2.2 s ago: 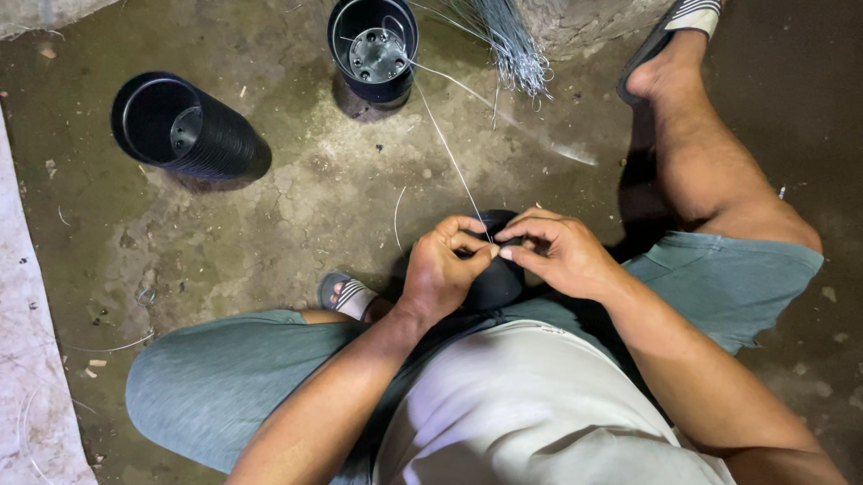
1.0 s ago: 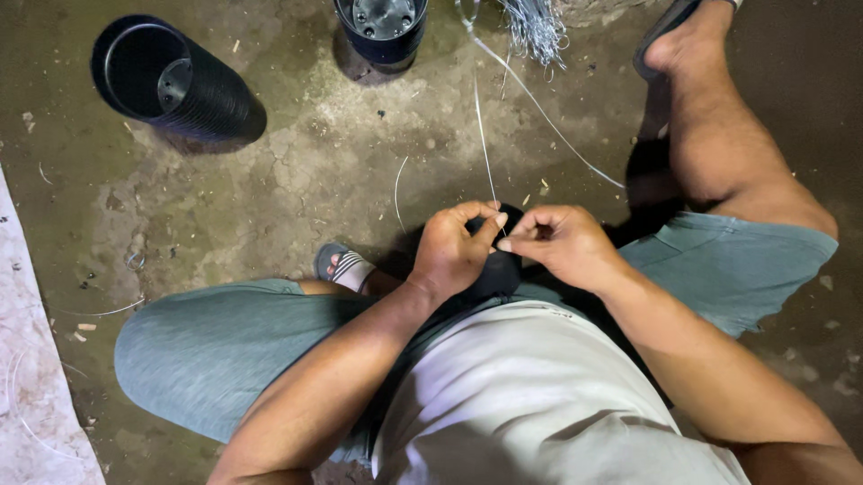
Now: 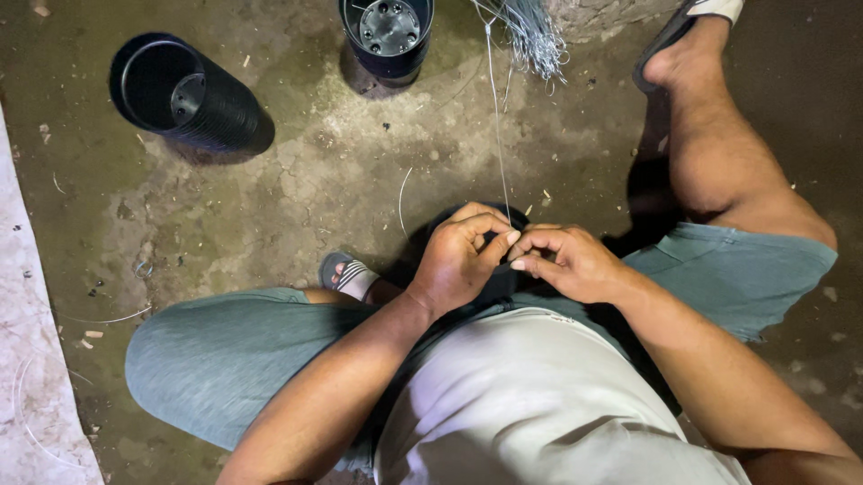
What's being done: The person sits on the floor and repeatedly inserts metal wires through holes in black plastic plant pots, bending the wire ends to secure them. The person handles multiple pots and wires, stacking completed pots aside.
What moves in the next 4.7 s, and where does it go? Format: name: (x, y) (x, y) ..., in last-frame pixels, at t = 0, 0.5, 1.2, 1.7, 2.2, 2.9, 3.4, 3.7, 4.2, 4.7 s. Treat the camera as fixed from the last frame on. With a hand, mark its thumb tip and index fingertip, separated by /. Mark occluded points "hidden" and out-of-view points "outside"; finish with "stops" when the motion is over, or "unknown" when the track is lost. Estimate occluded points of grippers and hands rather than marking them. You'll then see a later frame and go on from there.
black plastic plant pot: (496, 272) (485, 247) (518, 254) (527, 237) (496, 207) (501, 223) (496, 232) (493, 246) (494, 246) (490, 212)
thin metal wire hanger: (498, 124) (511, 132) (479, 64) (464, 87) (438, 111) (479, 109) (465, 125) (455, 140) (477, 109) (513, 127)
left hand: (511, 236)/(511, 236) (442, 152)/(404, 101) (443, 164)/(450, 178) (493, 217)/(498, 218) (482, 196)/(485, 196) (487, 213)/(495, 193) (482, 214)/(494, 197) (490, 215)/(498, 206) (499, 224)/(505, 223) (501, 240)/(501, 232)
right hand: (520, 265)/(516, 261) (543, 261)/(538, 256) (591, 219)/(584, 219) (587, 180)/(572, 182) (521, 248)/(512, 250) (526, 199)/(532, 194) (518, 209)/(523, 201) (506, 220)/(510, 212) (510, 230)/(510, 212) (509, 245)/(517, 236)

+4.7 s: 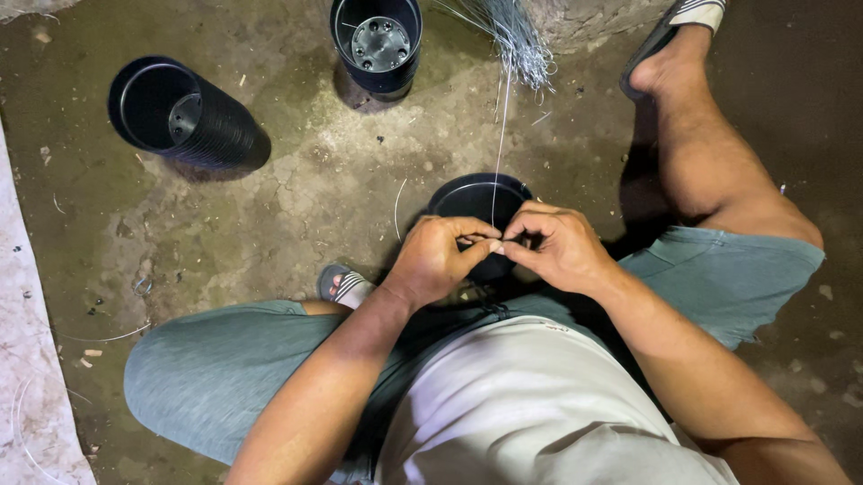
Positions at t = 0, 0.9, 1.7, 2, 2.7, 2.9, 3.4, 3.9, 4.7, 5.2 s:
black plastic plant pot: (483, 218) (492, 249) (490, 261) (491, 272) (493, 275) (491, 275) (465, 241) (473, 215) (413, 191) (433, 204)
thin metal wire hanger: (502, 135) (507, 128) (470, 123) (508, 127) (526, 139) (528, 143) (435, 175) (452, 170) (452, 158) (381, 139)
left hand: (495, 245)/(494, 237) (500, 239)/(484, 218) (487, 221)/(487, 223) (496, 229)/(495, 229) (502, 234)/(503, 231) (502, 238)/(500, 238) (433, 154)/(424, 114) (451, 172)/(453, 158) (454, 172)/(460, 157) (373, 141)/(373, 106)
right hand: (503, 250)/(511, 241) (509, 240)/(508, 232) (506, 247)/(507, 238) (502, 256)/(513, 254) (508, 273)/(505, 259) (502, 273)/(504, 264) (482, 286)/(487, 278) (485, 258)/(486, 254) (521, 219)/(521, 185) (471, 243)/(469, 229)

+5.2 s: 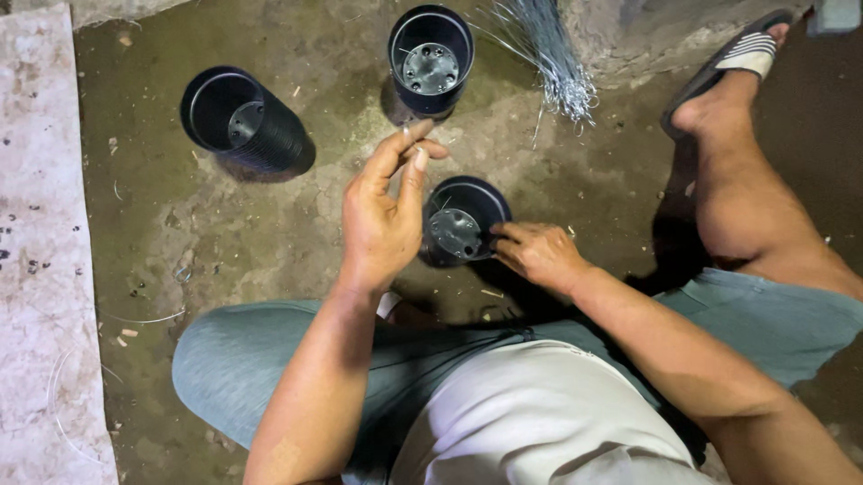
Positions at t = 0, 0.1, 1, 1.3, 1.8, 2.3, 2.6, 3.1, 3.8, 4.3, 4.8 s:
black plastic plant pot: (465, 220) (468, 216) (476, 92) (429, 41) (424, 63) (433, 65) stops
thin metal wire hanger: (421, 155) (415, 158) (498, 62) (407, 17) (414, 34) (418, 53) stops
tall stack of black pots: (247, 121) (247, 121) (247, 121) (247, 121) (247, 121) (247, 121) (247, 121) (247, 121) (247, 121) (248, 130) (262, 140)
left hand: (423, 155)/(426, 124) (405, 149)/(408, 118) (319, 143)/(242, 88) (302, 143)/(230, 83) (310, 147)/(250, 92) (358, 264)/(378, 231) outside/(473, 474) outside (455, 261)/(479, 290) (288, 165)/(239, 113) (295, 166)/(266, 159)
right hand: (497, 260)/(497, 247) (497, 261)/(497, 251) (472, 160)/(470, 147) (423, 102)/(421, 93) (408, 112)/(422, 112) (429, 149)/(424, 114) (512, 247)/(512, 226) (531, 249)/(534, 231) (534, 245)/(534, 235) (542, 223)/(547, 219) (535, 224)/(537, 221)

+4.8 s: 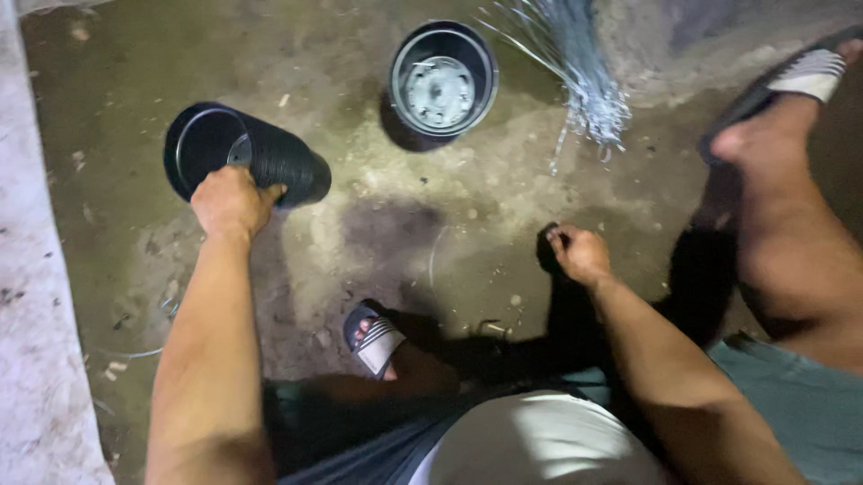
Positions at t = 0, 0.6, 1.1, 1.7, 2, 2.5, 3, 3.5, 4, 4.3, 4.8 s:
tall stack of black pots: (245, 156) (292, 173) (320, 164) stops
thin metal wire hanger: (560, 144) (560, 144) (557, 130) (538, 227) (528, 305) (565, 256) (515, 311) (514, 396) (566, 368) (659, 397) (559, 377)
left hand: (284, 192)/(251, 185) (345, 193)/(312, 183) (392, 216)/(360, 181) (499, 281)/(496, 270) (519, 265)/(526, 262) (560, 287)/(567, 280) (516, 293)/(524, 276) (410, 296)/(417, 276) (528, 321)/(535, 310) (615, 345)/(611, 334) (579, 321)/(576, 313)
right hand: (551, 239)/(553, 234) (582, 149)/(574, 145) (543, 168)/(541, 162) (544, 216)/(543, 215) (530, 295)/(525, 297) (557, 309)/(544, 314) (564, 344)/(556, 349) (588, 405)/(582, 395) (600, 398)/(597, 367) (636, 321)/(626, 314) (592, 299)/(588, 299)

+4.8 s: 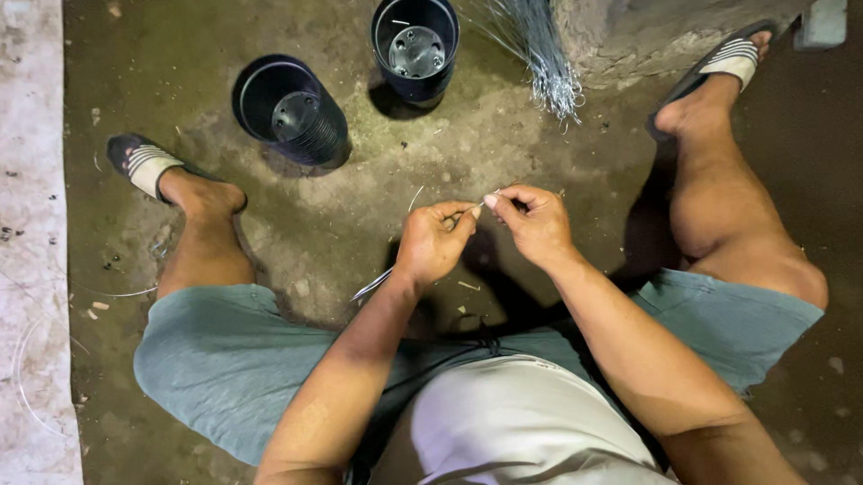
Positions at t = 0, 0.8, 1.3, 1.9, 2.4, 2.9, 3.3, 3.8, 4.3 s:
thin metal wire hanger: (438, 232) (436, 236) (411, 246) (473, 205) (458, 219) (456, 198) (454, 198) (442, 208) (475, 196)
left hand: (475, 214)/(477, 214) (470, 221)/(475, 214) (469, 228)/(473, 223) (455, 225)/(455, 206) (447, 228)/(449, 220) (441, 204)/(436, 189) (440, 204)/(442, 191) (413, 185)/(419, 174) (461, 206)/(467, 196)
right hand: (490, 201)/(489, 205) (491, 221)/(487, 218) (486, 227)/(484, 223) (517, 176)/(517, 175) (483, 223)/(481, 203) (482, 215)/(478, 216) (482, 213)/(480, 212) (479, 223)/(479, 220) (496, 196)/(492, 187)

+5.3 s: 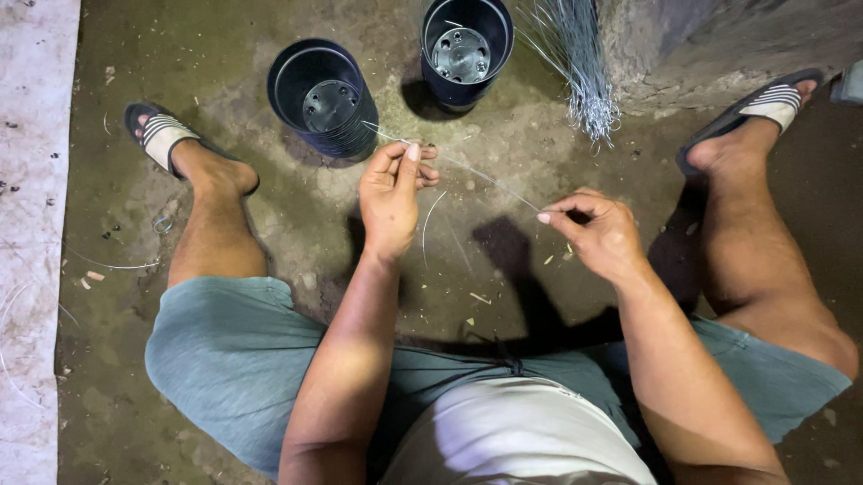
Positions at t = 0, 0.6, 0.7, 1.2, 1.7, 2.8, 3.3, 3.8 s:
thin metal wire hanger: (469, 170) (468, 172) (467, 172) (457, 170) (460, 165) (457, 199) (470, 223) (426, 224)
left hand: (414, 152)/(419, 145) (416, 159)/(425, 150) (415, 158)/(425, 149) (407, 153)/(417, 140) (419, 158)/(433, 145) (431, 159)/(443, 147) (447, 170)/(463, 160) (423, 152)/(439, 138)
right hand: (545, 219)/(548, 211) (576, 212)/(576, 220) (581, 210)/(578, 217) (572, 229)/(569, 227) (579, 203)/(577, 203) (503, 246)/(508, 240) (571, 191)/(573, 192) (554, 239)/(552, 236)

